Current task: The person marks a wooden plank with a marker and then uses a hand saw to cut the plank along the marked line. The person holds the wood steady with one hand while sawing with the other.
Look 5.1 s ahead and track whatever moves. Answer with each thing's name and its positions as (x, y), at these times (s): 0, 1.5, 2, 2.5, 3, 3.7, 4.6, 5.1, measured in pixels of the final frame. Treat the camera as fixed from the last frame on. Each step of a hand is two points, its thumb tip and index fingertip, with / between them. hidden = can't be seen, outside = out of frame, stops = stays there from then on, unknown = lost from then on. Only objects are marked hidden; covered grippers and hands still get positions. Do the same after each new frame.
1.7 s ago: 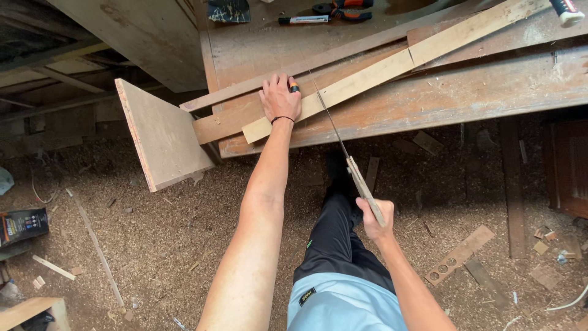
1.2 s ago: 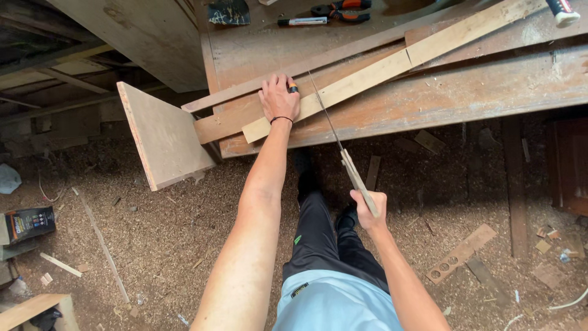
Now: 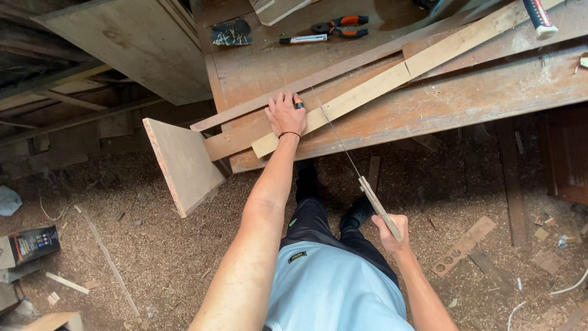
hand saw with wooden handle: (359, 177) (344, 149) (352, 164) (360, 175) (362, 181) (347, 152) (346, 153) (360, 171)
right hand: (374, 213)/(377, 226) (360, 192)/(367, 205) (368, 207)/(372, 217) (374, 213)/(379, 225) (376, 214)/(379, 224) (362, 190)/(368, 203) (364, 195)/(369, 207) (375, 213)/(379, 225)

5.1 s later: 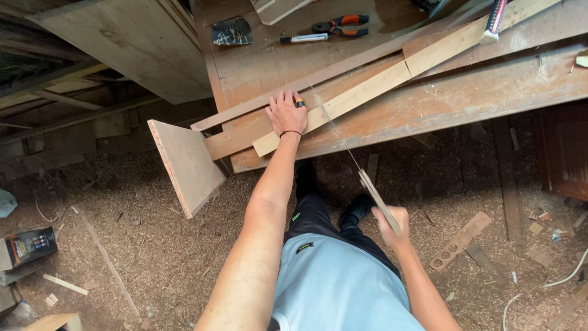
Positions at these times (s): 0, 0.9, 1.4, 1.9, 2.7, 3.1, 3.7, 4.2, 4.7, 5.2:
hand saw with wooden handle: (359, 170) (362, 172) (365, 183) (364, 184) (363, 176) (363, 174) (355, 165) (349, 157) (338, 142) (341, 143)
right hand: (374, 211)/(378, 222) (376, 212)/(379, 223) (379, 219)/(383, 232) (378, 218)/(381, 230) (375, 212)/(376, 217) (374, 208)/(378, 219) (370, 204)/(375, 217) (363, 196)/(369, 210) (353, 183)/(361, 196) (359, 185)/(367, 197)

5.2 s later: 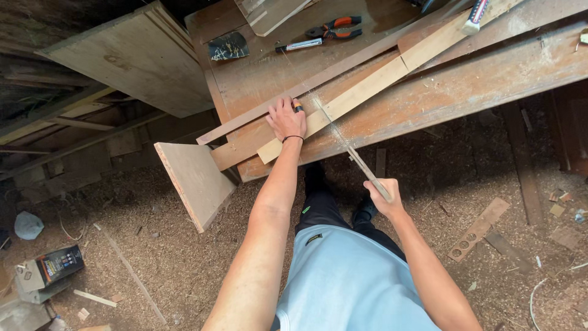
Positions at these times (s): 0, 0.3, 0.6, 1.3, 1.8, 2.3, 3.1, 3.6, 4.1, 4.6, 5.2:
hand saw with wooden handle: (345, 143) (363, 168) (362, 165) (338, 140) (342, 141) (345, 140) (361, 161) (351, 150) (351, 157) (361, 171) (361, 156)
long pale wooden plank: (393, 70) (394, 68) (393, 66) (392, 70) (395, 72) (398, 74) (396, 69) (393, 67) (390, 67) (392, 68) (406, 60)
left hand: (296, 102)/(293, 102) (295, 100)/(292, 101) (295, 99)/(293, 102) (295, 102)/(292, 102) (294, 103)/(291, 104) (296, 103)/(292, 103) (297, 98)/(293, 99) (296, 99)/(292, 99) (293, 99)/(291, 101) (292, 100)/(289, 100) (313, 130)/(303, 110)
right hand: (368, 185)/(376, 196) (381, 208)/(387, 220) (381, 204)/(387, 216) (357, 179)/(364, 190) (357, 178)/(365, 190) (362, 180)/(365, 190) (378, 198)/(383, 209) (369, 188)/(375, 201) (369, 195)/(377, 205) (376, 207)/(383, 219) (376, 193)/(383, 206)

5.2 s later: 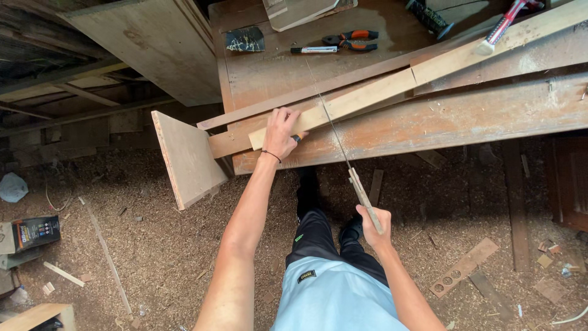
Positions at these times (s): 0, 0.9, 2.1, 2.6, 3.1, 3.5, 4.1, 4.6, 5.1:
hand saw with wooden handle: (349, 167) (355, 188) (338, 146) (336, 139) (336, 141) (340, 157) (335, 139) (336, 146) (338, 147)
left hand: (306, 135)/(299, 113) (306, 120)/(296, 101) (308, 120)/(297, 101) stops
right hand: (359, 206)/(364, 221) (362, 224)/(370, 238) (347, 187)/(356, 205) (345, 177)/(354, 195) (346, 180)/(354, 201) (348, 191)/(355, 209) (342, 175)/(349, 192) (345, 180)/(352, 198) (345, 183)/(350, 199)

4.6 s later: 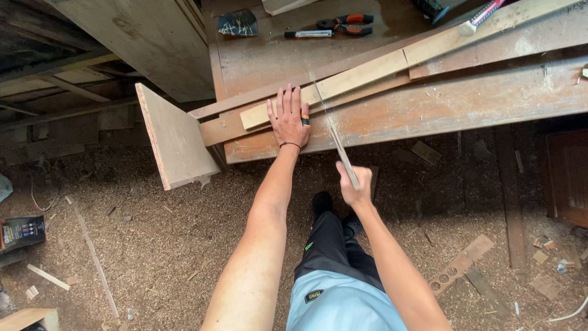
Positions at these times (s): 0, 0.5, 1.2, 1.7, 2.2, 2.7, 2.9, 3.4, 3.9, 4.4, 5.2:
hand saw with wooden handle: (332, 131) (333, 132) (336, 143) (340, 148) (339, 143) (338, 136) (351, 177) (352, 176) (349, 174) (348, 171) (336, 131)
right hand: (340, 165)/(347, 184) (340, 168)/(345, 185) (344, 184)/(350, 202) (348, 187)/(355, 206) (348, 183)/(352, 202) (346, 175)/(352, 194) (358, 211)/(361, 227) (360, 212)/(364, 228) (356, 207)/(359, 222) (355, 204)/(358, 220) (345, 170)/(351, 188)

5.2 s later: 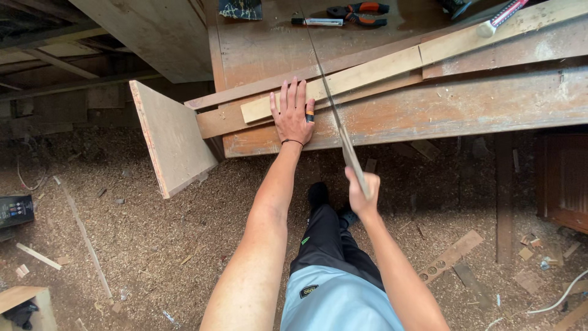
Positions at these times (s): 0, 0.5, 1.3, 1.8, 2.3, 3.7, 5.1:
hand saw with wooden handle: (341, 129) (337, 124) (357, 166) (353, 164) (352, 167) (359, 178) (352, 170)
right hand: (349, 170)/(353, 188) (343, 162)/(349, 181) (364, 201)/(366, 221) (360, 199)/(361, 217) (359, 202)/(359, 217) (366, 209)/(372, 229) (358, 205)/(362, 224)

